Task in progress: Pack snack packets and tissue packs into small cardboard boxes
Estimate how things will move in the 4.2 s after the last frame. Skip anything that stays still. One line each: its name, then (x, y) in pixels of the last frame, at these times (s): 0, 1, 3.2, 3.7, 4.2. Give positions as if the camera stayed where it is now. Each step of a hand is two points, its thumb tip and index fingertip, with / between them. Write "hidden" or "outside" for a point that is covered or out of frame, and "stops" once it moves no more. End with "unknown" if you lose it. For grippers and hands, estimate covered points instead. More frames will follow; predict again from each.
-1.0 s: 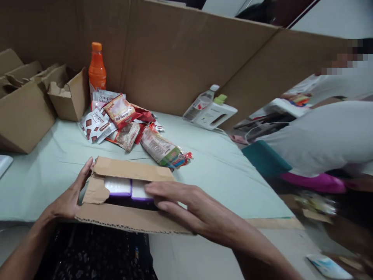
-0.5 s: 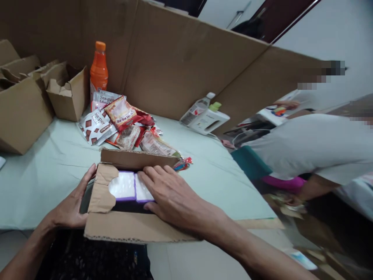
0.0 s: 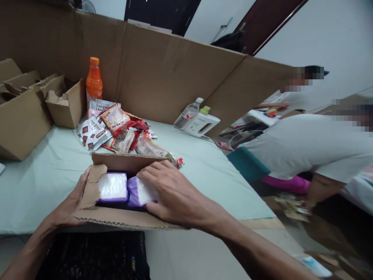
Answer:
cardboard box with torn side flaps: (128, 193) (127, 189) (45, 169) (38, 136) (46, 127)
purple tissue pack: (141, 192) (192, 174) (202, 171) stops
left hand: (97, 218)/(90, 167) (99, 210)/(90, 163) (40, 196)/outside (54, 159)/(7, 146) (82, 184)/(76, 170)
right hand: (146, 199)/(141, 188) (188, 166)/(191, 157) unknown

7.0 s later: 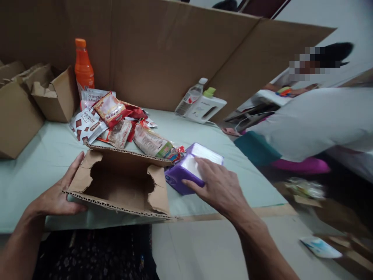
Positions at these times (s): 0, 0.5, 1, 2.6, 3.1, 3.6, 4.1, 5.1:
cardboard box with torn side flaps: (121, 183) (121, 182) (119, 184) (106, 197) (116, 194) (124, 186) (121, 192) (125, 188)
purple tissue pack: (205, 156) (205, 156) (205, 156) (205, 156) (205, 156) (196, 161) (177, 180) (138, 176)
purple tissue pack: (185, 174) (184, 178) (185, 179) (125, 182) (104, 179) (107, 174) stops
left hand: (86, 204)/(79, 152) (86, 220)/(105, 177) (79, 204)/(102, 196) (71, 204)/(84, 201) (69, 206)/(84, 200) (77, 200)/(87, 197) (82, 205)/(97, 191) (93, 206)/(97, 187)
right hand: (185, 173)/(193, 158) (180, 176)/(185, 159) (134, 199)/(132, 205) (134, 194)/(125, 177) (120, 178)/(120, 158) (195, 160)/(199, 149) (194, 201)/(201, 154) (136, 186)/(141, 172)

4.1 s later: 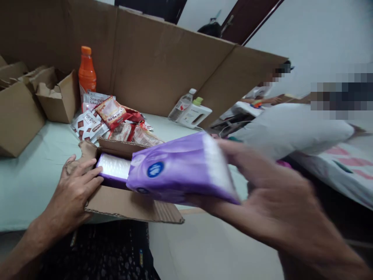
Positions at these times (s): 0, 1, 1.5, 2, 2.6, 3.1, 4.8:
cardboard box with torn side flaps: (128, 185) (132, 181) (133, 177) (135, 174) (136, 167) (137, 166) (214, 128)
purple tissue pack: (181, 170) (141, 173) (145, 175) (145, 175) (145, 175) (145, 175) hidden
left hand: (91, 198)/(105, 184) (101, 199)/(105, 181) (86, 192)/(91, 171) (93, 188)/(100, 177) (97, 185)/(106, 173) (100, 171)/(103, 145) (113, 176)/(117, 169)
right hand: (194, 185)/(199, 148) (138, 182)/(143, 170) (185, 167)/(181, 161) (156, 170)/(151, 170) (172, 173)/(158, 172) (161, 172)/(155, 145) (215, 126)/(221, 123)

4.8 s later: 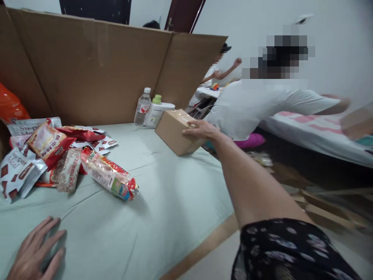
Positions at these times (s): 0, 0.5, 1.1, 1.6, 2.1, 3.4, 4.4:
cardboard box with torn side flaps: (180, 132) (168, 142) stops
long snack bag with green and red end: (110, 174) (110, 174) (120, 184) (122, 182) (117, 181) hidden outside
left hand: (59, 248)/(65, 232) (60, 252)/(69, 239) outside outside unknown
right hand: (179, 129)/(185, 124) (147, 197)/(146, 163) (123, 202)/(130, 192) (123, 201)/(130, 191) (119, 201)/(125, 190) unknown

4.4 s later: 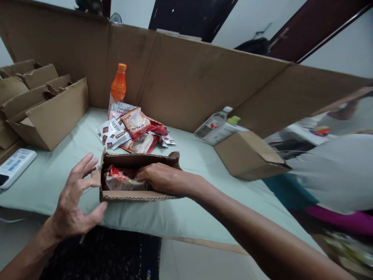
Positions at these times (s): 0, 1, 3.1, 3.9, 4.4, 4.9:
small cardboard box: (139, 177) (144, 172) (281, 192) (284, 191) (287, 190) (287, 190)
deep cardboard box: (51, 115) (51, 115) hidden (54, 117) (123, 196) (138, 182)
long snack bag with green and red end: (125, 180) (142, 177) hidden hidden hidden hidden
left hand: (103, 195)/(103, 187) (106, 183)/(113, 177) (118, 175)/(120, 169) (38, 126)/(31, 118) (67, 195)/(83, 195) (95, 197)/(122, 178)
right hand: (148, 179)/(139, 188) (183, 180)/(172, 176) (317, 188)/(350, 188) unknown

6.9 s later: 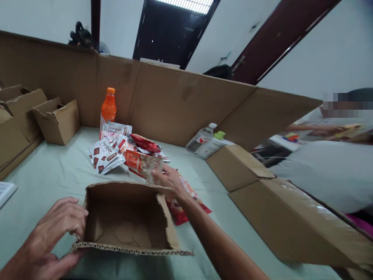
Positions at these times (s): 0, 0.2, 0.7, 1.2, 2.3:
deep cardboard box: hidden (130, 214) (132, 221) (121, 215) (133, 214)
beige and orange Squirrels snack packet: (145, 165) (186, 169) (145, 214) (122, 207) (126, 209)
right hand: (151, 170)/(151, 170) (196, 178)/(198, 179) (162, 213)/(174, 235) (154, 215)/(146, 214) (156, 214)/(166, 222)

